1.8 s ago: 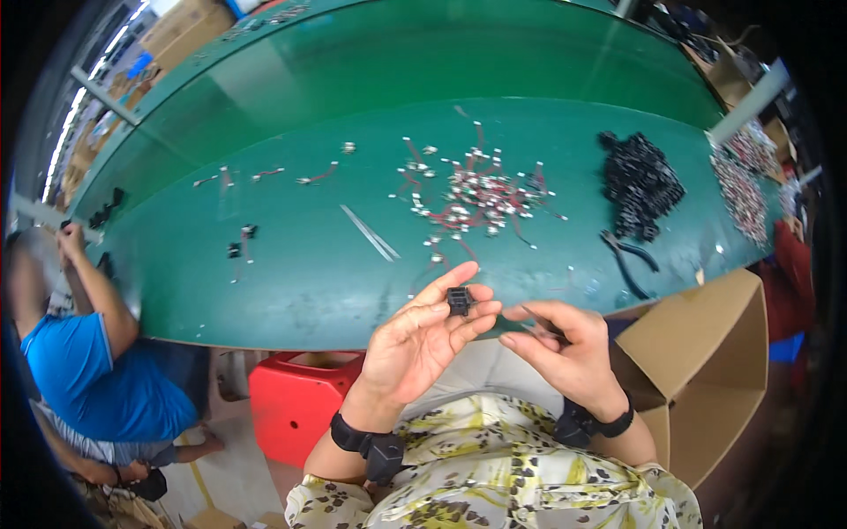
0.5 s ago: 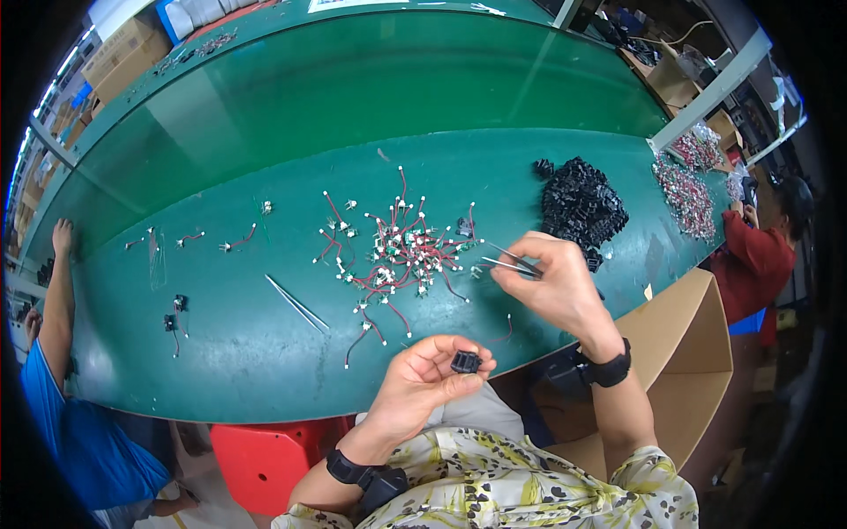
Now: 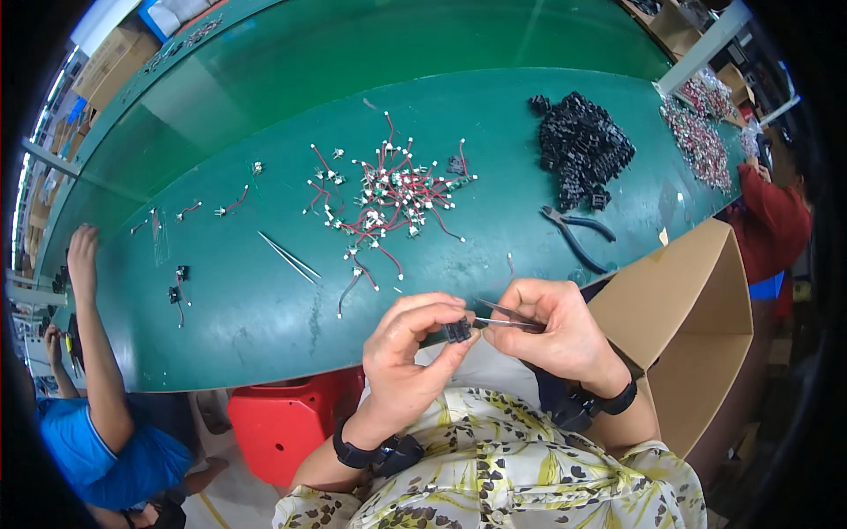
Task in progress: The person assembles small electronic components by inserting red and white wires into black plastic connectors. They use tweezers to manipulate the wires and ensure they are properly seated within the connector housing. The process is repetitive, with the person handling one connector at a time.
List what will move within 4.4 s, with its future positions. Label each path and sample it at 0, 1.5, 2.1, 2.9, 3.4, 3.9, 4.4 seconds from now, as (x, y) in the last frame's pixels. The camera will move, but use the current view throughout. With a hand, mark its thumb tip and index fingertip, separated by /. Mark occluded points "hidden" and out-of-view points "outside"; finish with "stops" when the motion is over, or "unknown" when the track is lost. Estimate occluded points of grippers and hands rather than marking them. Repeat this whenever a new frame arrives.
metal tweezers: (511, 317) (525, 369) (502, 387) (525, 377) (524, 368) (515, 338) (488, 346)
black plastic connector: (457, 331) (455, 335) (466, 351) (479, 366) (489, 364) (475, 339) (471, 342)
small circuit board with red wire: (479, 331) (490, 340) (485, 358) (494, 379) (488, 369) (473, 347) (473, 348)
left hand: (466, 339)/(455, 312) (456, 359)/(465, 317) (470, 376)/(474, 336) (478, 382)/(492, 349) (471, 360)/(486, 346) (476, 355)/(482, 321) (475, 357)/(485, 328)
right hand: (493, 335)/(502, 334) (503, 354)/(501, 336) (504, 368)/(493, 353) (500, 383)/(494, 351) (504, 377)/(492, 347) (515, 350)/(509, 327) (508, 357)/(502, 333)

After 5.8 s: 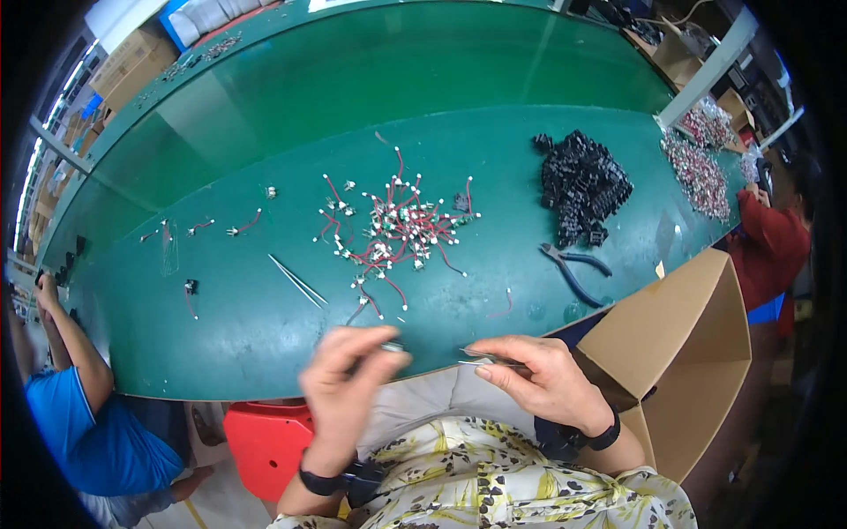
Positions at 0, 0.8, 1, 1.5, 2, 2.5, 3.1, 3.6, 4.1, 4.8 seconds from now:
metal tweezers: (490, 360) (485, 358) (499, 357) (498, 218) (520, 218) (547, 339) (505, 351) (524, 387) (505, 402) (504, 406)
black plastic connector: (389, 348) (182, 266) stops
small circuit board with red wire: (394, 349) (181, 266) stops
black plastic connector: hidden (451, 353) (457, 348) (455, 331) (457, 322) (441, 321) (447, 351) (462, 354) (475, 360) (478, 359)
small circuit board with red wire: hidden hidden hidden hidden (462, 230) (471, 339) (472, 355) (495, 357) (491, 362) (494, 365)
left hand: (391, 357)/(383, 334) (431, 345)/(463, 310) (455, 363)/(459, 318) (461, 351)/(462, 313) (462, 338)/(463, 302) (452, 335)/(444, 301) (460, 362)/(446, 331) (461, 373)/(466, 330) (477, 381)/(479, 339) (479, 382)/(480, 339)
right hand: (486, 372)/(480, 351) (462, 370)/(459, 333) (469, 373)/(467, 336) (492, 232)/(488, 213) (502, 234)/(506, 238) (520, 345)/(521, 332) (477, 376)/(473, 357) (515, 367)/(511, 346) (513, 380)/(508, 359) (512, 384)/(510, 361)

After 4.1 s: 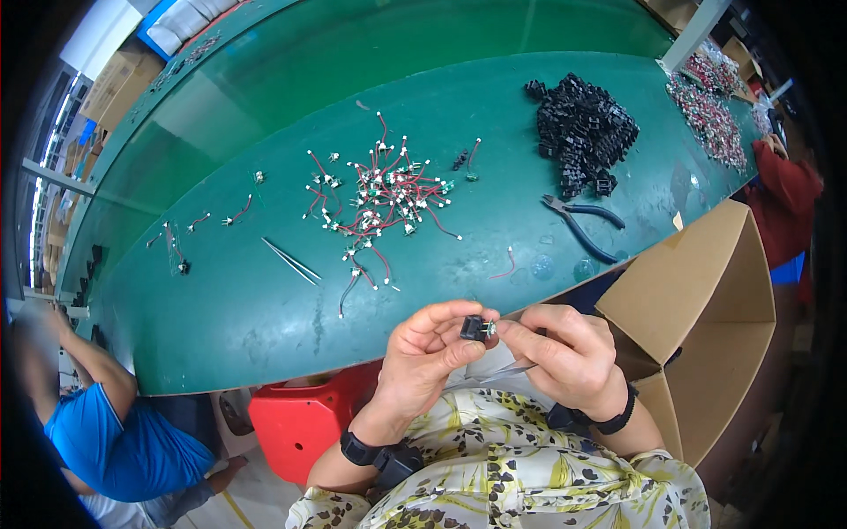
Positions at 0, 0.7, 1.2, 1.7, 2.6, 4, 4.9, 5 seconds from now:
metal tweezers: (508, 373) (508, 377) (506, 379) (501, 364) (505, 367) (499, 351) (521, 357) (508, 349)
black plastic connector: (472, 328) (481, 322) (485, 331) (480, 329) (479, 325) (475, 309) (491, 354) (479, 350)
small circuit board with red wire: (490, 329) (498, 327) (498, 334) (493, 329) (490, 325) (484, 315) (493, 366) (486, 357)
left hand: (476, 350)/(475, 305) (480, 352)/(478, 304) (482, 359)/(482, 315) (479, 357)/(480, 314) (477, 350)/(477, 309) (467, 329)/(474, 297) (463, 341)/(483, 332) (464, 342)/(478, 331)
right hand: (518, 348)/(506, 325) (516, 352)/(509, 328) (514, 353)/(507, 340) (510, 350)/(503, 332) (517, 343)/(498, 330) (510, 330)/(490, 317) (509, 357)/(491, 324) (499, 358)/(484, 322)

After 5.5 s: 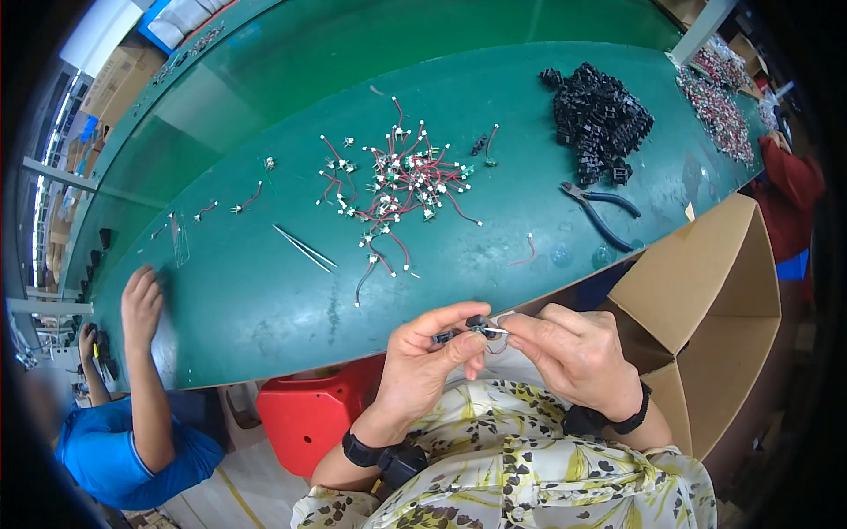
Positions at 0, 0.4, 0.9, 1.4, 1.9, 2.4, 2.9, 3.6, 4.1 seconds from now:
metal tweezers: (498, 327) (499, 327) (501, 318) (505, 320) (489, 308) (485, 312) (498, 301) (526, 314) (476, 202)
black plastic connector: (476, 323) (477, 324) (469, 310) (471, 315) (469, 308) (215, 278) (167, 268) stops
small circuit board with red wire: (487, 333) (488, 331) (474, 315) (472, 319) (468, 312) (222, 281) (165, 273) stops
black plastic connector: hidden hidden hidden hidden hidden hidden (446, 295) (460, 297) (469, 298)
left hand: (476, 339)/(483, 305) (480, 339)/(483, 311) (477, 323)/(477, 296) (475, 333)/(469, 301) (478, 320)/(472, 295) (218, 301)/(189, 288) (403, 281)/(443, 246) (482, 329)/(501, 305) (466, 321)/(472, 274)
right hand: (516, 344)/(512, 322) (521, 340)/(513, 319) (507, 327)/(498, 305) (511, 333)/(505, 309) (496, 316)/(492, 301) (486, 322)/(486, 300) (474, 318)/(463, 276) (502, 333)/(490, 316) (464, 218)/(475, 199)

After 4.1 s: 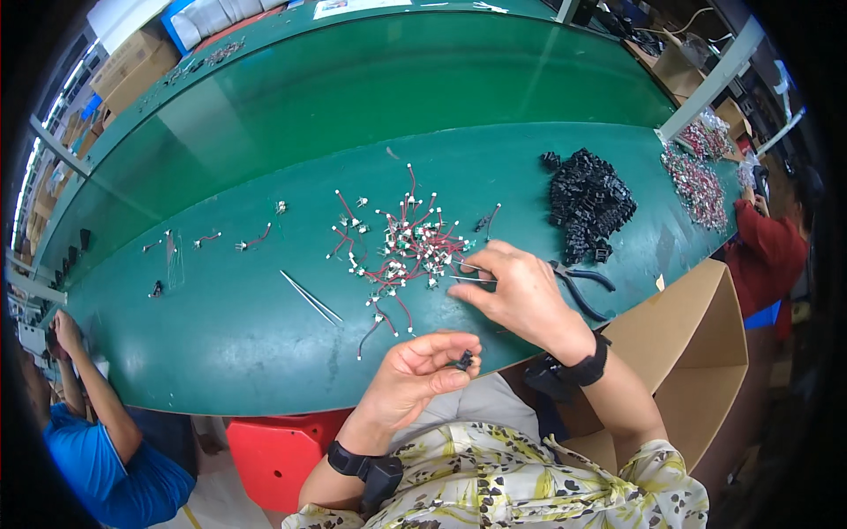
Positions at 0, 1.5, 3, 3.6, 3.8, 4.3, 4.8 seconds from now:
metal tweezers: (474, 274) (544, 401) (497, 371) (495, 363) (509, 365) (488, 372) (520, 355)
black plastic connector: (464, 360) (502, 377) (486, 364) (483, 357) (485, 366) (480, 373) (235, 330)
small circuit board with red wire: (433, 282) (510, 377) (490, 372) (486, 362) (486, 370) (481, 375) (243, 340)
left hand: (461, 380)/(468, 339) (490, 394)/(493, 353) (482, 382)/(488, 354) (479, 372)/(481, 345) (477, 379)/(482, 354) (474, 382)/(478, 360) (234, 335)/(220, 313)
right hand: (462, 287)/(473, 270) (516, 385)/(519, 375) (515, 380)/(513, 363) (501, 376)/(502, 356) (514, 379)/(510, 358) (496, 381)/(491, 364) (516, 368)/(514, 348)

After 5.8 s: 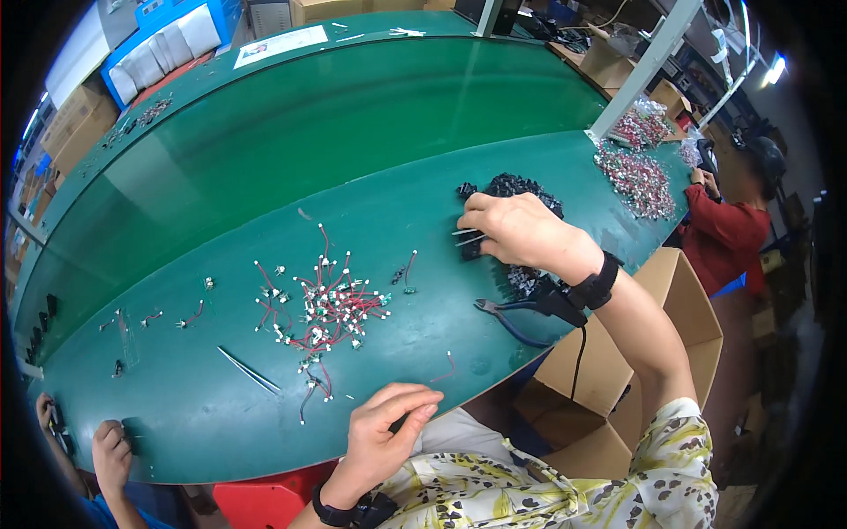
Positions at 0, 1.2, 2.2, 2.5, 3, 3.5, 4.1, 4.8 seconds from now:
metal tweezers: (470, 235) (466, 380) (451, 416) (408, 334) (384, 313) (449, 397) (462, 459) (447, 455)
bunch of black plastic connectors: (474, 246) (439, 398) (402, 342) stops
black plastic connector: hidden hidden (419, 434) (401, 433) (351, 393) (387, 411) (418, 422) (420, 423)
small circuit board with red wire: hidden hidden hidden (355, 345) (361, 353) (407, 410) (432, 430) (429, 428)
left hand: (433, 407)/(438, 397) (431, 420)/(423, 391) (406, 442)/(411, 403) (398, 450)/(406, 412) (360, 408)/(347, 377) (400, 428)/(375, 396) (411, 438)/(421, 400) (424, 439)/(428, 406)
right hand: (489, 246)/(469, 224) (441, 404)/(431, 387) (430, 439)/(415, 422) (395, 353)/(394, 339) (361, 337)/(370, 347) (419, 417)/(415, 405) (459, 432)/(439, 427) (449, 439)/(434, 426)

